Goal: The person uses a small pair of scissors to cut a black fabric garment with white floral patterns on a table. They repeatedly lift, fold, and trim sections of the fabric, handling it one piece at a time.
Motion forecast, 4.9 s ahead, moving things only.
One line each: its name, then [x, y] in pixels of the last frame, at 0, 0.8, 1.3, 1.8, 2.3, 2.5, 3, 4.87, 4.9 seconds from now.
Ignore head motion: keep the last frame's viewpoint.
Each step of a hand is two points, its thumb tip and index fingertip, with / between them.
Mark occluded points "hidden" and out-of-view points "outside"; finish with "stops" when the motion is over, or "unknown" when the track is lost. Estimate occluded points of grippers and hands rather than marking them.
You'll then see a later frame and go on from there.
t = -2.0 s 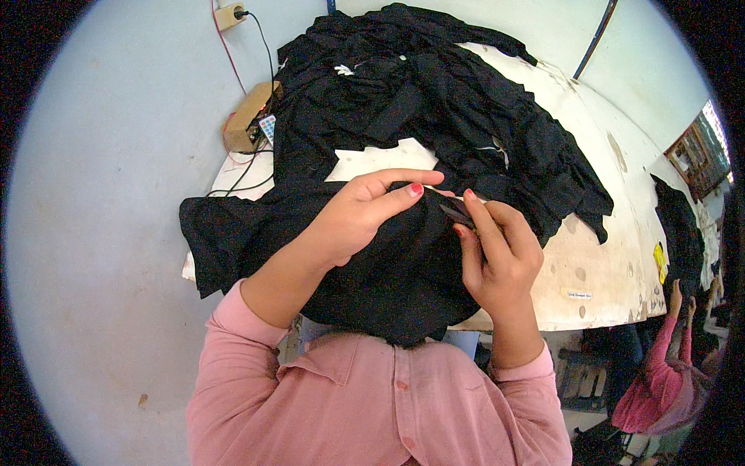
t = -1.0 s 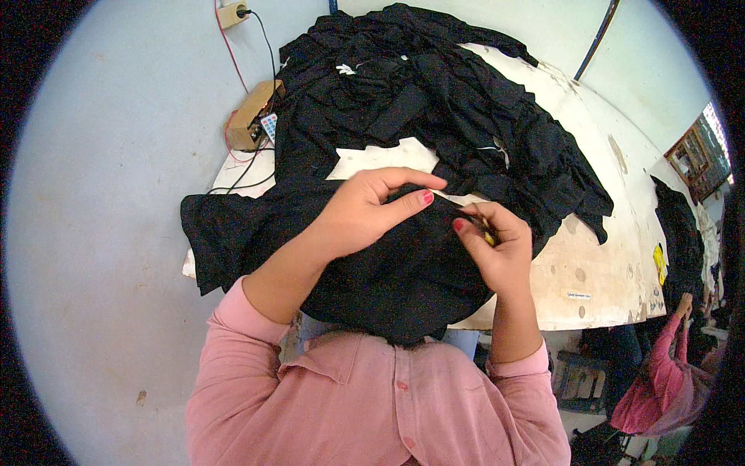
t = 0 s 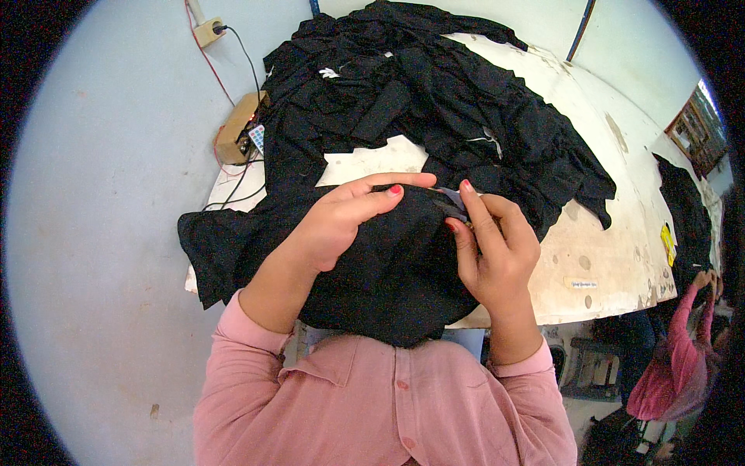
black garment with white flowers: [368, 263] [365, 266] [359, 270] [359, 269] [358, 273] [358, 272] [358, 271] [373, 296] [373, 296]
small yellow-handled scissors: [458, 209] [456, 211] [449, 208] [467, 224] [442, 205] [442, 207] [452, 200] [458, 221] [459, 218]
left hand: [402, 195]/[432, 183] [407, 197]/[436, 187] [409, 200]/[437, 189] [407, 198]/[432, 183] [412, 197]/[431, 181] [413, 202]/[434, 187] [412, 200]/[432, 186] [415, 223]/[429, 184] [415, 223]/[429, 184]
right hand: [453, 222]/[463, 187] [457, 219]/[462, 189] [449, 219]/[455, 187] [447, 225]/[458, 186] [441, 219]/[451, 184] [443, 219]/[450, 186] [451, 208]/[459, 183] [438, 224]/[438, 208] [436, 221]/[438, 209]

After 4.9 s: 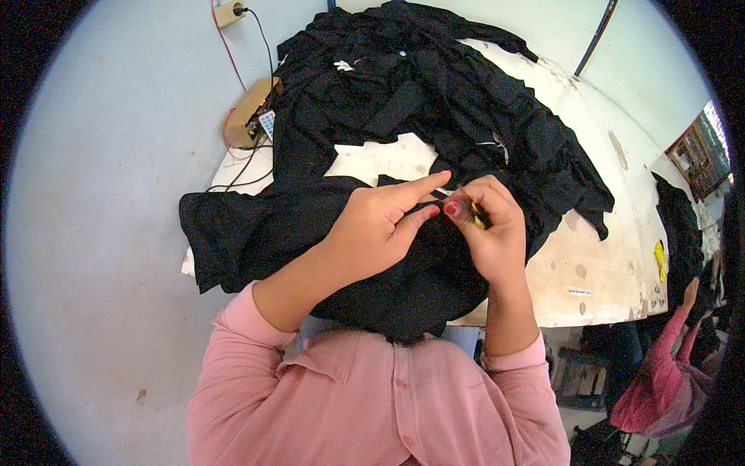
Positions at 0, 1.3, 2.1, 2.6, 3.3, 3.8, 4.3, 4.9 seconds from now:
black garment with white flowers: [382, 282] [371, 260] [367, 258] [366, 257] [369, 256] [370, 254] [358, 234] [343, 251]
small yellow-handled scissors: [470, 211] [450, 199] [487, 213] [467, 204] [461, 199] [483, 198] [491, 221] [516, 193]
left hand: [428, 212]/[445, 175] [427, 192]/[442, 172] [423, 192]/[440, 179] [424, 184]/[441, 174] [428, 184]/[445, 174] [425, 182]/[443, 174] [273, 126]/[285, 111] [284, 164]/[280, 136]
right hand: [447, 212]/[451, 200] [456, 212]/[458, 183] [458, 215]/[473, 178] [469, 211]/[474, 175] [471, 208]/[469, 176] [476, 203]/[484, 173] [460, 235]/[466, 215] [495, 198]/[494, 183]

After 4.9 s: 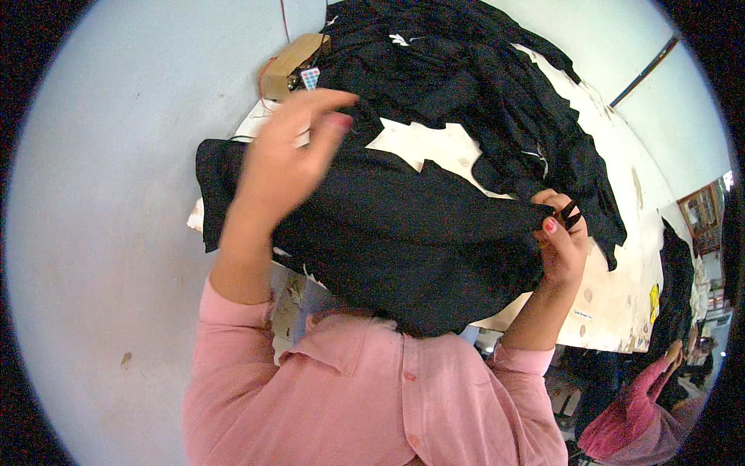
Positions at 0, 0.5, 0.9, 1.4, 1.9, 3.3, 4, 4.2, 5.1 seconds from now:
black garment with white flowers: [378, 236] [399, 244] [398, 254] [382, 251] [375, 248] [379, 252] [387, 253] [393, 251] [405, 253]
small yellow-handled scissors: [565, 218] [573, 225] [478, 243] [511, 242] [471, 212] [466, 218] [515, 229] [517, 233] [509, 222]
left hand: [342, 130]/[342, 98] [426, 213]/[427, 198] [439, 213]/[445, 205] [425, 204]/[426, 192] [427, 205]/[437, 209] [437, 205]/[446, 210] [424, 222]/[422, 216] [437, 211]/[441, 210] [455, 211]/[463, 212]
right hand: [546, 218]/[544, 202] [554, 218]/[559, 206] [464, 224]/[463, 197] [464, 230]/[465, 231] [466, 218]/[475, 179] [471, 228]/[474, 200] [468, 233]/[479, 218] [475, 219]/[488, 198] [489, 246]/[506, 191]

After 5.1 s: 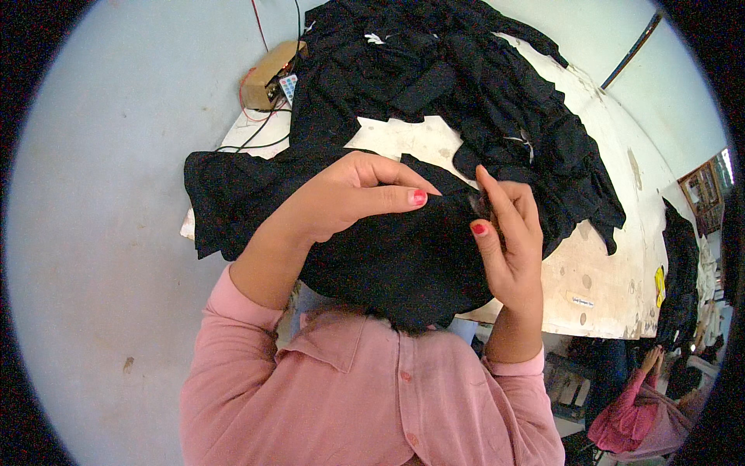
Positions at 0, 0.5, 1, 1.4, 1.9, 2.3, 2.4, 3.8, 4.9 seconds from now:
black garment with white flowers: [375, 245] [374, 249] [373, 250] [375, 248] [375, 248] [377, 250] [376, 250] [378, 241] [412, 233]
small yellow-handled scissors: [482, 207] [462, 213] [460, 208] [509, 237] [503, 236] [491, 217] [482, 214] [493, 242] [551, 228]
left hand: [422, 199]/[433, 201] [430, 191]/[438, 199] [433, 187]/[441, 196] [440, 197]/[450, 202] [436, 188]/[447, 201] [438, 189]/[449, 201] [437, 191]/[450, 202] [413, 177]/[423, 187] [372, 161]/[368, 158]
right hand: [463, 233]/[477, 176] [464, 224]/[470, 190] [466, 215]/[469, 184] [473, 223]/[488, 196] [480, 231]/[487, 204] [484, 222]/[496, 188] [482, 222]/[490, 190] [458, 215]/[478, 194] [523, 227]/[521, 223]

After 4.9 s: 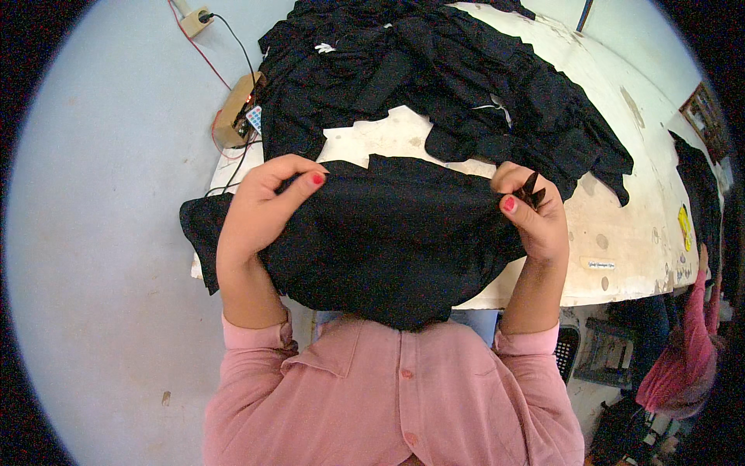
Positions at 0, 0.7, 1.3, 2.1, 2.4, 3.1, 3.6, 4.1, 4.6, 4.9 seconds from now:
black garment with white flowers: [372, 238] [387, 234] [373, 257] [351, 230] [360, 220] [352, 221] [346, 230] [369, 231] [370, 217] [358, 218]
small yellow-handled scissors: [527, 196] [538, 199] [476, 200] [553, 209] [599, 196] [610, 185] [610, 193] [492, 223] [588, 154] [576, 174]
left hand: [319, 178]/[320, 175] [415, 181]/[407, 183] [429, 183]/[437, 185] [268, 129]/[275, 122] [237, 135]/[245, 127] [157, 194]/[162, 188] [170, 199]/[165, 195] [346, 156]/[355, 139] [229, 181]/[230, 176] [178, 172]/[193, 166]
right hand: [493, 203]/[493, 198] [507, 185]/[510, 189] [443, 206]/[452, 181] [524, 220]/[527, 202] [575, 198]/[574, 176] [587, 179]/[577, 165] [595, 193]/[584, 181] [454, 247]/[453, 216] [574, 163]/[568, 146] [556, 162]/[547, 153]

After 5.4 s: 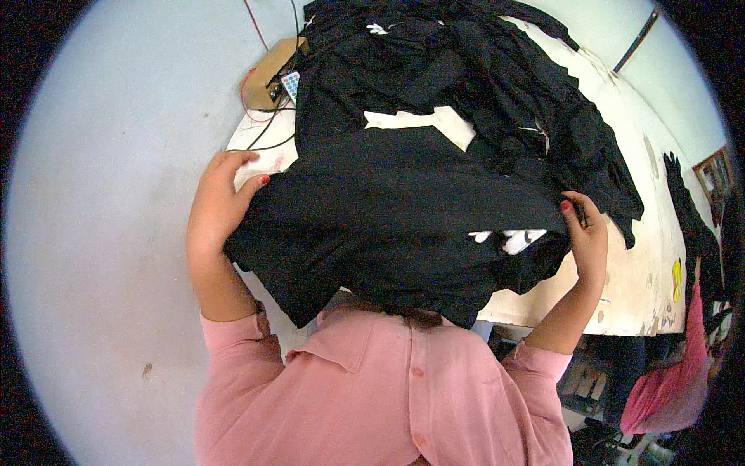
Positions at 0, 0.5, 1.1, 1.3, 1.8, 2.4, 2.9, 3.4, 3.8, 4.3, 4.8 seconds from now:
black garment with white flowers: [390, 221] [395, 239] [392, 246] [393, 240] [392, 240] [390, 242] [390, 249] [390, 251] [388, 252] [393, 237] [420, 191]
small yellow-handled scissors: [581, 216] [480, 186] [512, 210] [552, 256] [504, 201] [552, 233] [465, 204] [456, 208] [452, 210] [508, 204] [669, 179]
left hand: [256, 163]/[255, 155] [410, 200]/[397, 182] [421, 211]/[428, 202] [420, 200]/[431, 189] [408, 197]/[421, 189] [414, 196]/[426, 190] [411, 188]/[425, 193] [420, 195]/[433, 201] [422, 197]/[434, 203] [369, 153]/[365, 150] [135, 132]/[141, 127]
right hand: [572, 199]/[576, 190] [458, 181]/[457, 164] [467, 200]/[467, 202] [505, 288]/[499, 263] [468, 193]/[472, 169] [514, 223]/[505, 223] [467, 213]/[467, 171] [466, 217]/[456, 183] [467, 214]/[458, 185] [463, 232]/[458, 158] [654, 168]/[664, 132]

